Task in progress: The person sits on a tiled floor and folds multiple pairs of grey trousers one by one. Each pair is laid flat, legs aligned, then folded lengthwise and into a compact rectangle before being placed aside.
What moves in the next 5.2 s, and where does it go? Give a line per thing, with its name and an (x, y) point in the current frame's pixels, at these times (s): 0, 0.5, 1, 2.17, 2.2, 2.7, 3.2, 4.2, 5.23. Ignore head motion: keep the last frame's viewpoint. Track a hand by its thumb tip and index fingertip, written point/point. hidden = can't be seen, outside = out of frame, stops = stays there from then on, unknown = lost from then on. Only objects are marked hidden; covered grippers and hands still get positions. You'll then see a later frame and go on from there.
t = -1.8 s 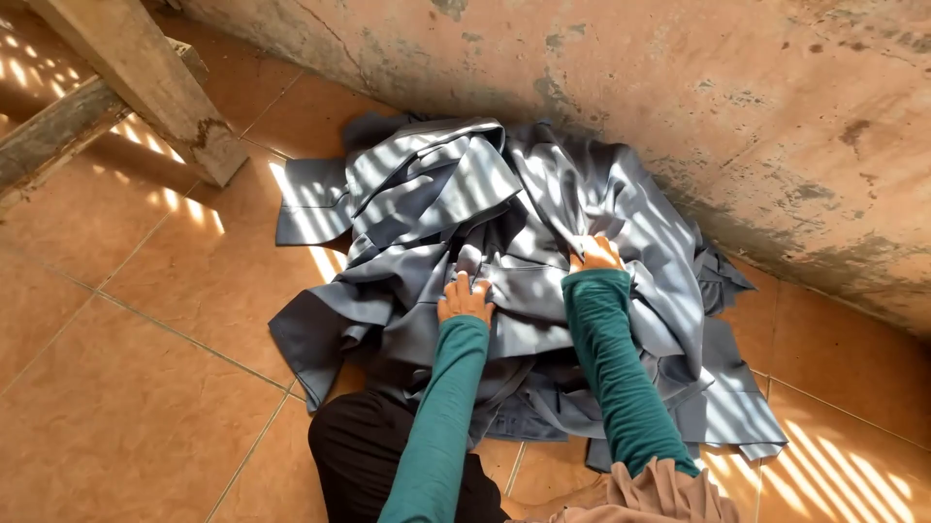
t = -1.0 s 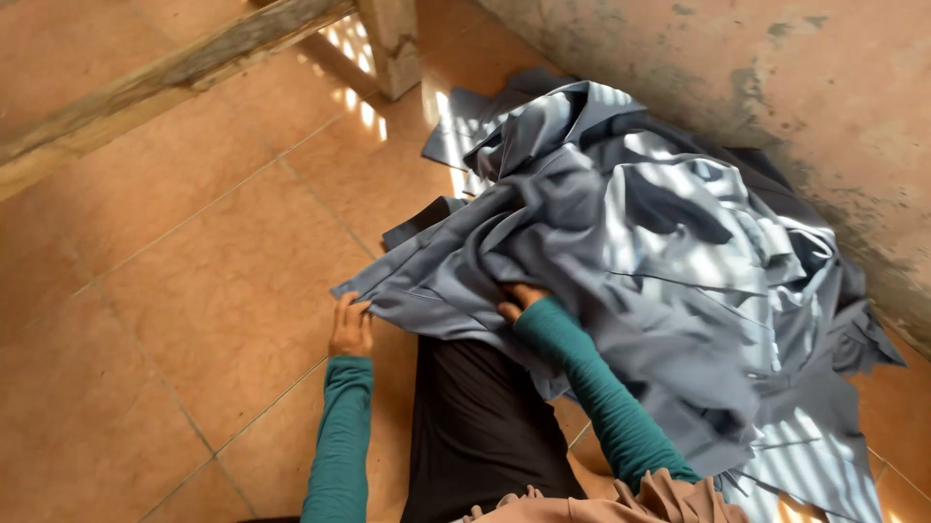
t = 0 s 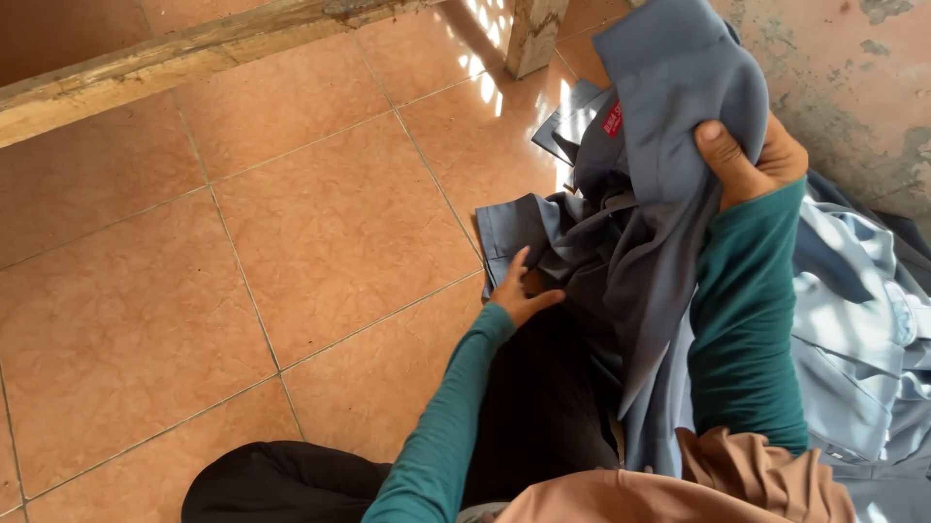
grey trousers: (662, 225) (623, 232) (513, 310) (399, 323) (399, 323) (385, 320) (402, 301) (354, 313) (372, 321)
left hand: (561, 294)/(525, 247) (441, 196)/(439, 192) (305, 330)/(317, 330) (139, 411)/(115, 447) (138, 427)/(117, 456) (169, 424)/(163, 436) (200, 399)/(187, 405) (158, 395)/(184, 404) (190, 390)/(169, 418)
right hand: (705, 125)/(715, 101) (681, 54)/(700, 44) (376, 345)/(354, 311) (376, 373)/(345, 334) (378, 382)/(344, 346) (411, 353)/(406, 318) (437, 219)/(433, 197) (195, 303)/(163, 291) (365, 289)/(365, 284)

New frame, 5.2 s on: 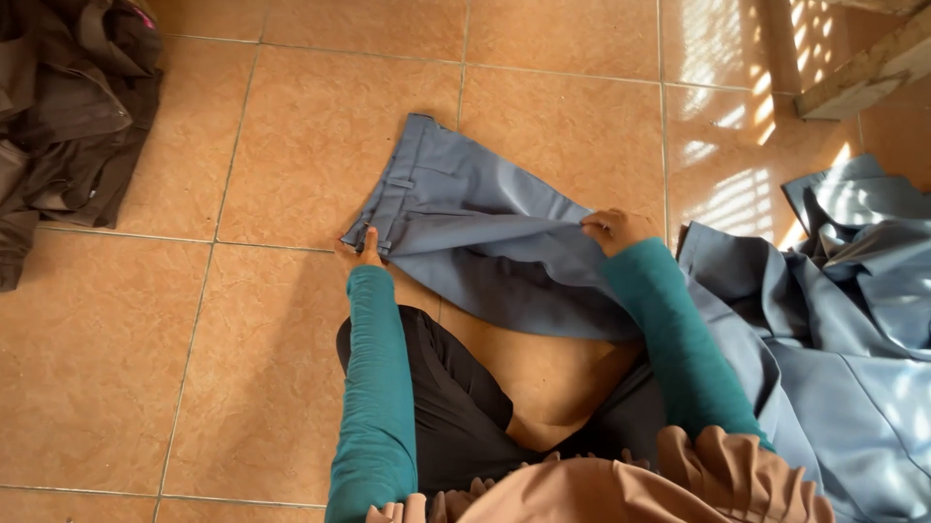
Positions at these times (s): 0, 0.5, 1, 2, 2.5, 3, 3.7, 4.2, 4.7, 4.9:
grey trousers: (560, 261) (578, 258) (579, 256) (479, 249) (466, 245) (480, 243) stops
left hand: (373, 227)/(341, 239) (390, 234)/(349, 237) (360, 198)/(331, 188) (216, 261)/(181, 277) (510, 301)/(513, 277) (501, 304)/(508, 280) (490, 301)/(499, 275) (494, 322)/(503, 276) (538, 300)/(541, 287) (539, 300)/(544, 290)
right hand: (582, 231)/(582, 226) (583, 309)/(598, 280) (636, 283)/(630, 276) (485, 308)/(459, 280) (601, 325)/(599, 275) (742, 240)/(742, 243) (724, 233)/(744, 236) (733, 281)/(746, 280) (733, 286)/(748, 284) (728, 287)/(742, 289)

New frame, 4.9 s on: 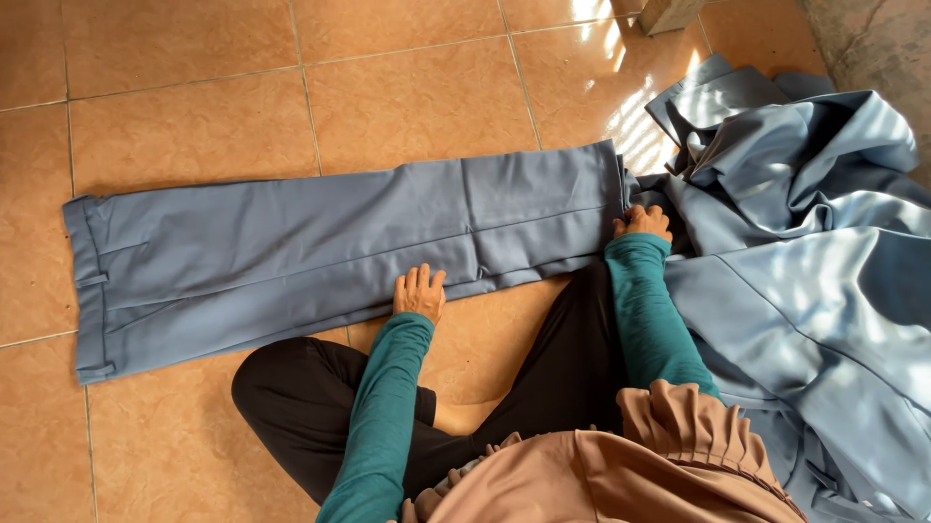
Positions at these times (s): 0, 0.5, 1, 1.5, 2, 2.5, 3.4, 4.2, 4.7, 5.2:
grey trousers: (361, 247) (361, 252) (364, 252) (380, 250) (346, 248) (338, 251) (347, 251) (423, 246) (408, 238) (453, 237)
left hand: (441, 287)/(441, 276) (436, 295)/(434, 295) (452, 308)/(449, 275) (498, 277)/(492, 255) (373, 274)/(362, 260) (410, 282)/(387, 255) (405, 284)/(378, 258) (496, 316)/(482, 280) (491, 317)/(482, 319) (390, 275)/(370, 263)
right hand: (613, 221)/(627, 219) (636, 224)/(642, 230) (626, 199)/(636, 200) (549, 165)/(564, 143) (451, 261)/(450, 243) (416, 268)/(415, 240) (517, 223)/(533, 216) (546, 198)/(561, 170) (455, 284)/(457, 254) (502, 264)/(500, 235)

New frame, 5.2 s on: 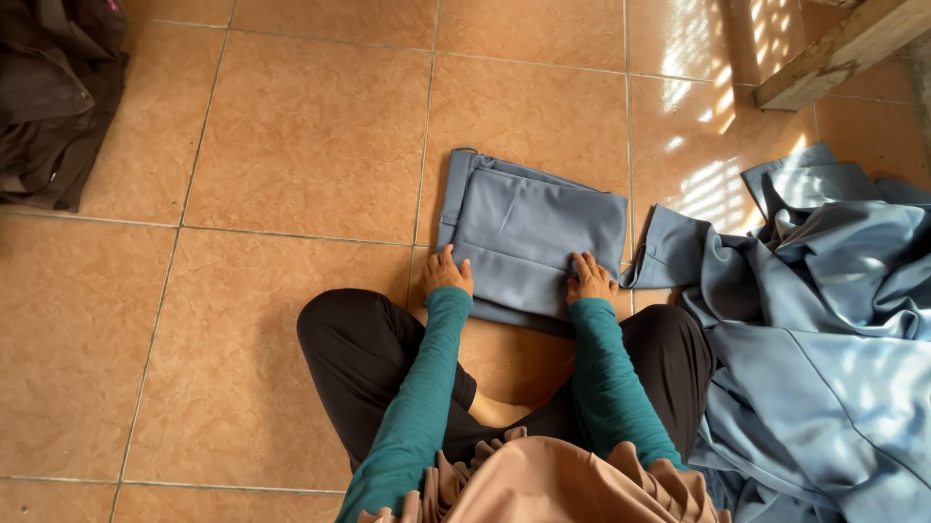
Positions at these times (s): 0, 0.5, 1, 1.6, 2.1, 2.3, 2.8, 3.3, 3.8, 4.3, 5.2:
grey trousers: (531, 243) (525, 244) (516, 241) (513, 237) (518, 243) (516, 249) (510, 258) (509, 229) (506, 238) (456, 248) (229, 326)
left hand: (463, 260)/(448, 245) (444, 267)/(434, 243) (483, 262)/(472, 236) (481, 260)/(474, 233) (460, 263)/(433, 236) (465, 279)/(418, 256) (466, 271)/(435, 275) (557, 214)/(548, 215) (498, 289)/(476, 304) (411, 275)/(385, 274) (262, 407)/(237, 424)
right hand: (568, 282)/(574, 254) (548, 275)/(560, 253) (540, 250)/(549, 227) (572, 205)/(588, 187) (525, 299)/(543, 262) (531, 302)/(547, 260) (545, 344)/(540, 285) (528, 301)/(524, 301) (528, 301)/(533, 297) (545, 204)/(547, 205) (327, 255)/(334, 228)

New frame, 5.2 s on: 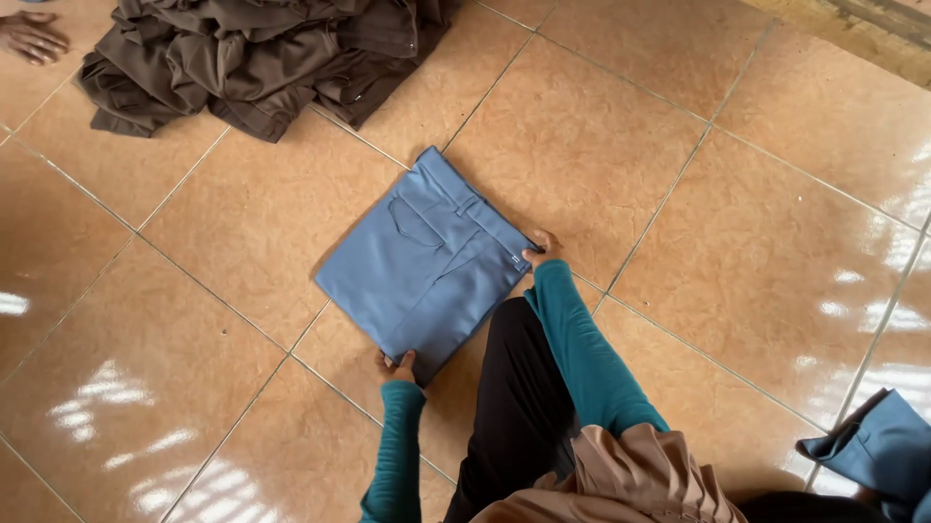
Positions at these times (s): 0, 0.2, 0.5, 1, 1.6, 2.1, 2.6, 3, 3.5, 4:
grey trousers: (425, 264) (428, 264) (430, 262) (502, 281) stops
left hand: (413, 343)/(385, 344) (428, 348)/(403, 353) (439, 347)/(389, 340) (490, 254)/(464, 230) (616, 262)/(601, 233) (713, 306)/(703, 273) outside outside (906, 485)/(892, 466) outside
right hand: (521, 247)/(537, 226) (520, 233)/(532, 213) (517, 228)/(522, 211) (513, 248)/(526, 221) (628, 275)/(649, 255) (725, 314)/(753, 300) outside outside outside outside

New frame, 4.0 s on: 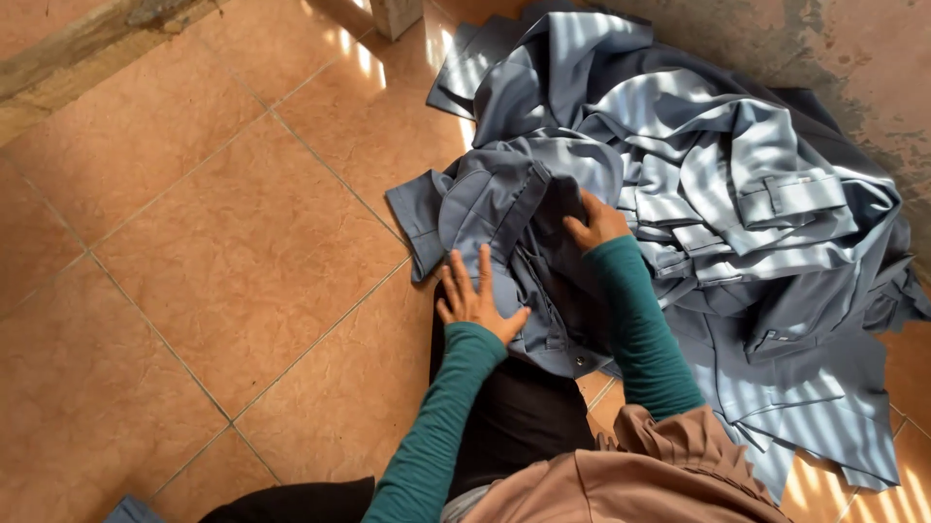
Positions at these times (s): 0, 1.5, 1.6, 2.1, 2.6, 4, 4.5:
grey trousers: (524, 240) (425, 265) (428, 265) (354, 287) (275, 317) (243, 351) (183, 367)
left hand: (523, 310)/(477, 245) (298, 353)/(291, 346) (286, 356)/(287, 354) (216, 392)/(177, 409) (156, 439)/(210, 437) (187, 399)/(210, 398) (12, 441)/(43, 415)
right hand: (560, 220)/(570, 189) (358, 355)/(334, 333) (363, 372)/(340, 345) (353, 371)/(320, 353) (296, 371)/(293, 358) (333, 343)/(317, 333) (369, 283)/(354, 272)

